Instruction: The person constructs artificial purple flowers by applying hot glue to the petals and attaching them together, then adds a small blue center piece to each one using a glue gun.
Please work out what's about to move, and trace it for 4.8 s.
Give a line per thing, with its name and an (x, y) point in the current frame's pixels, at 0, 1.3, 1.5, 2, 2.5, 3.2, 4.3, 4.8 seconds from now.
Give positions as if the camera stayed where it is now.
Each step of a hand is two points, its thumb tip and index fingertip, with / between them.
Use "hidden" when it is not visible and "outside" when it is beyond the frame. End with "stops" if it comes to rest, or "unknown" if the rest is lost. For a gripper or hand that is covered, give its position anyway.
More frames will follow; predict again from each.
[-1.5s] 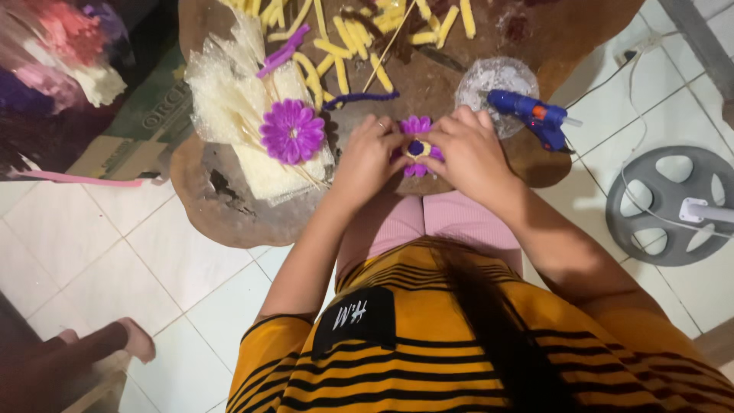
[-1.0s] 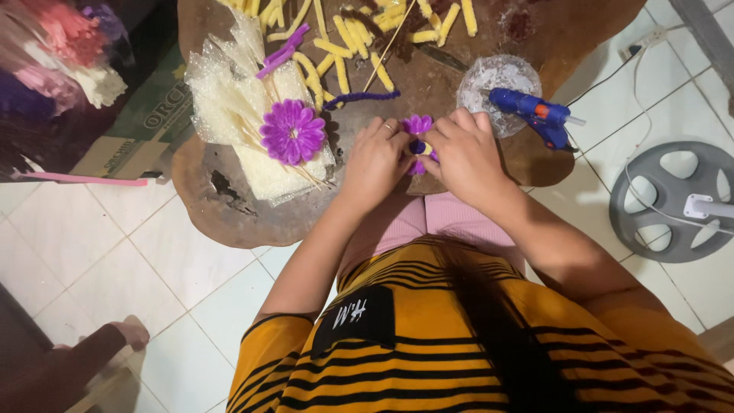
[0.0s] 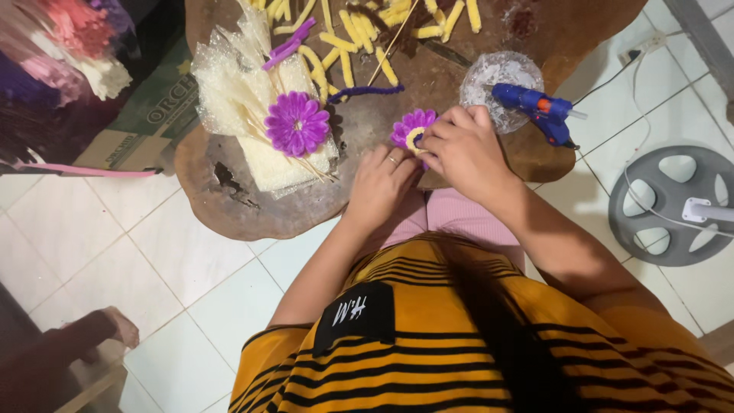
purple flower with yellow and blue center: (417, 139) (421, 140) (420, 140) (422, 146) (443, 160) (449, 163) (453, 174) (465, 177)
left hand: (417, 171)/(415, 167) (412, 149)/(412, 137) (415, 147)/(410, 138) (408, 152)/(396, 146) (429, 167)/(434, 159) (455, 175)/(442, 158) (454, 169)/(452, 163) (460, 181)/(451, 181)
right hand: (418, 154)/(425, 150) (426, 151)/(427, 135) (426, 148)/(427, 133) (440, 152)/(450, 116) (463, 159)/(467, 142) (466, 166)/(481, 130) (470, 184)/(484, 148) (464, 178)/(476, 170)

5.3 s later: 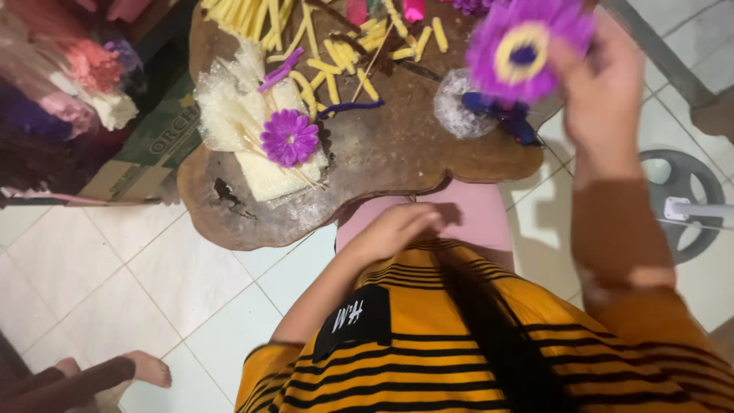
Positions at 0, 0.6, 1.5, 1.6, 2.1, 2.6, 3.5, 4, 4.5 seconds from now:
purple flower with yellow and blue center: (525, 52) (465, 46) (417, 133) (416, 132) (395, 133) (327, 146) (395, 150) (392, 160) (393, 161)
left hand: (435, 216)/(442, 231) (390, 155)/(389, 109) (401, 133)/(413, 145) (402, 131)/(411, 143) (380, 134)/(385, 125) (290, 145)/(316, 129) (380, 158)/(390, 142) (389, 155)/(390, 151) (393, 154)/(396, 152)
right hand: (544, 38)/(550, 19) (478, 62)/(496, 28) (425, 130)/(432, 124) (424, 129)/(432, 127) (414, 127)/(417, 112) (431, 201)/(420, 193) (384, 165)/(391, 140) (405, 137)/(408, 113) (387, 150)/(385, 117)

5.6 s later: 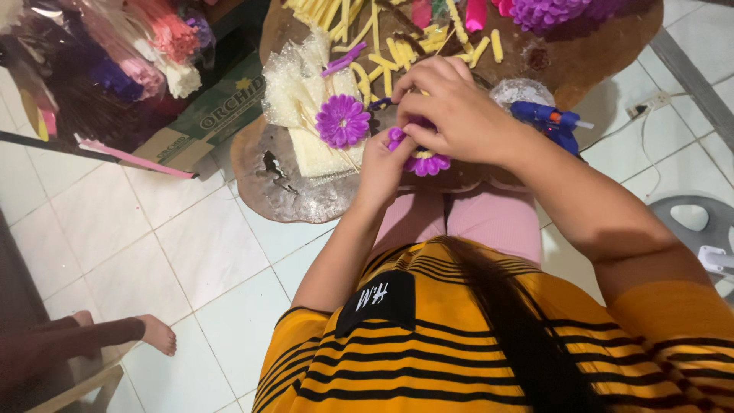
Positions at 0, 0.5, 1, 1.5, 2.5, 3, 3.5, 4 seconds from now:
purple flower with yellow and blue center: (423, 149) (348, 106) (321, 126) (469, 173) (477, 176) (481, 176) (474, 156) (470, 145)
left hand: (419, 133)/(397, 152) (295, 123)/(334, 93) (312, 127)/(311, 109) (470, 162)/(467, 172) (477, 165)/(470, 179) (487, 170)/(475, 187) (462, 140)/(479, 156) (469, 143)/(471, 142)
right hand: (404, 129)/(406, 124) (526, 131)/(517, 123) (592, 161)/(582, 159) (462, 151)/(467, 142) (466, 153)/(469, 147) (485, 137)/(488, 141) (497, 126)/(497, 107) (478, 130)/(487, 114)

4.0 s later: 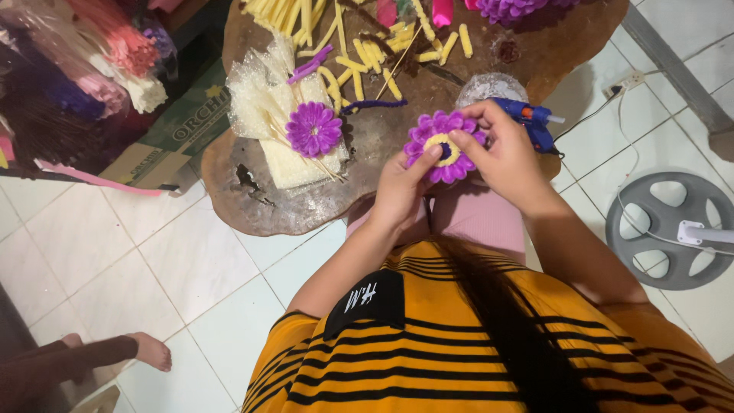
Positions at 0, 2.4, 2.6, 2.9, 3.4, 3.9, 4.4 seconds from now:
purple flower with yellow and blue center: (443, 148) hidden outside outside outside outside outside
left hand: (441, 147)/(444, 144) (386, 163)/(388, 155) (390, 165)/(393, 160) (387, 161)/(391, 157) (390, 162)/(393, 159) (396, 165)/(400, 163) (396, 167)/(399, 166)

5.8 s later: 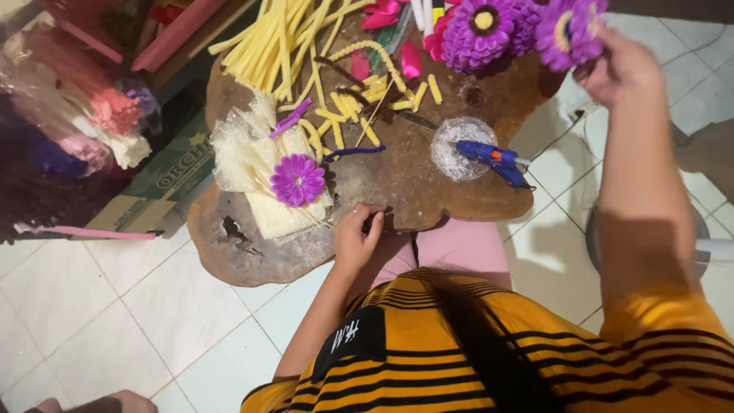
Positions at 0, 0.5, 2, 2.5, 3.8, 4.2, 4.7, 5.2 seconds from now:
purple flower with yellow and blue center: (569, 31) (514, 77) (509, 73) stops
purple flower without center: (297, 180) (297, 180) (297, 180) (297, 180) (297, 180) (379, 205) (395, 191) (395, 191)
dark blue pipe cleaner: (354, 150) (354, 150) (354, 150) (354, 150) (354, 150) (358, 150) (400, 179) (471, 275)
left hand: (380, 214)/(384, 213) (382, 214)/(385, 213) (383, 216)/(386, 212) (364, 220)/(369, 209) (347, 179)/(342, 170) (336, 158)/(330, 156) (365, 197)/(365, 192) (449, 285)/(451, 276)
right hand: (595, 23)/(577, 26) (534, 69)/(545, 69) (463, 38)/outside (500, 46)/(516, 2) (444, 271)/(438, 261) (390, 240)/(372, 228) (424, 210)/(427, 180) (476, 288)/(486, 254)

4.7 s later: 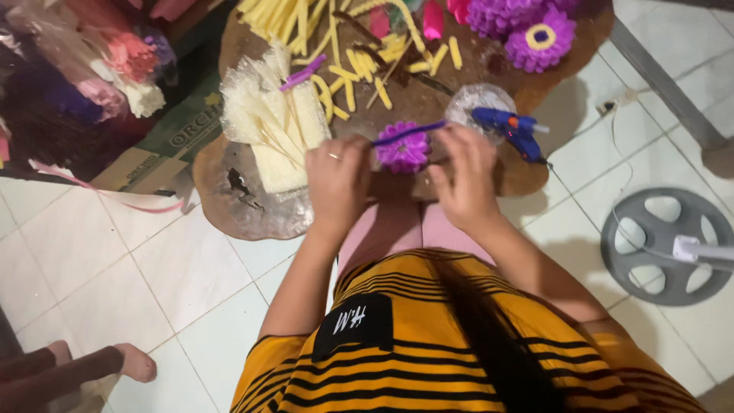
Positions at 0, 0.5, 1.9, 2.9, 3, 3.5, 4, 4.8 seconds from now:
dark blue pipe cleaner: (406, 133) (470, 236) (478, 260) (476, 266) (477, 269) (480, 275) (461, 272) (459, 205)
left hand: (368, 151)/(368, 144) (446, 245)/(450, 235) (450, 263)/(456, 253) (469, 275)/(474, 265) (471, 277)/(473, 263) (478, 280)/(475, 269) (477, 282)/(475, 271) (466, 258)/(463, 250)
right hand: (429, 170)/(434, 138) (475, 252)/(488, 217) (488, 269)/(478, 251) (482, 272)/(488, 263) (479, 275)/(486, 268) (481, 280)/(483, 276) (486, 274)/(487, 264) (467, 262)/(477, 258)

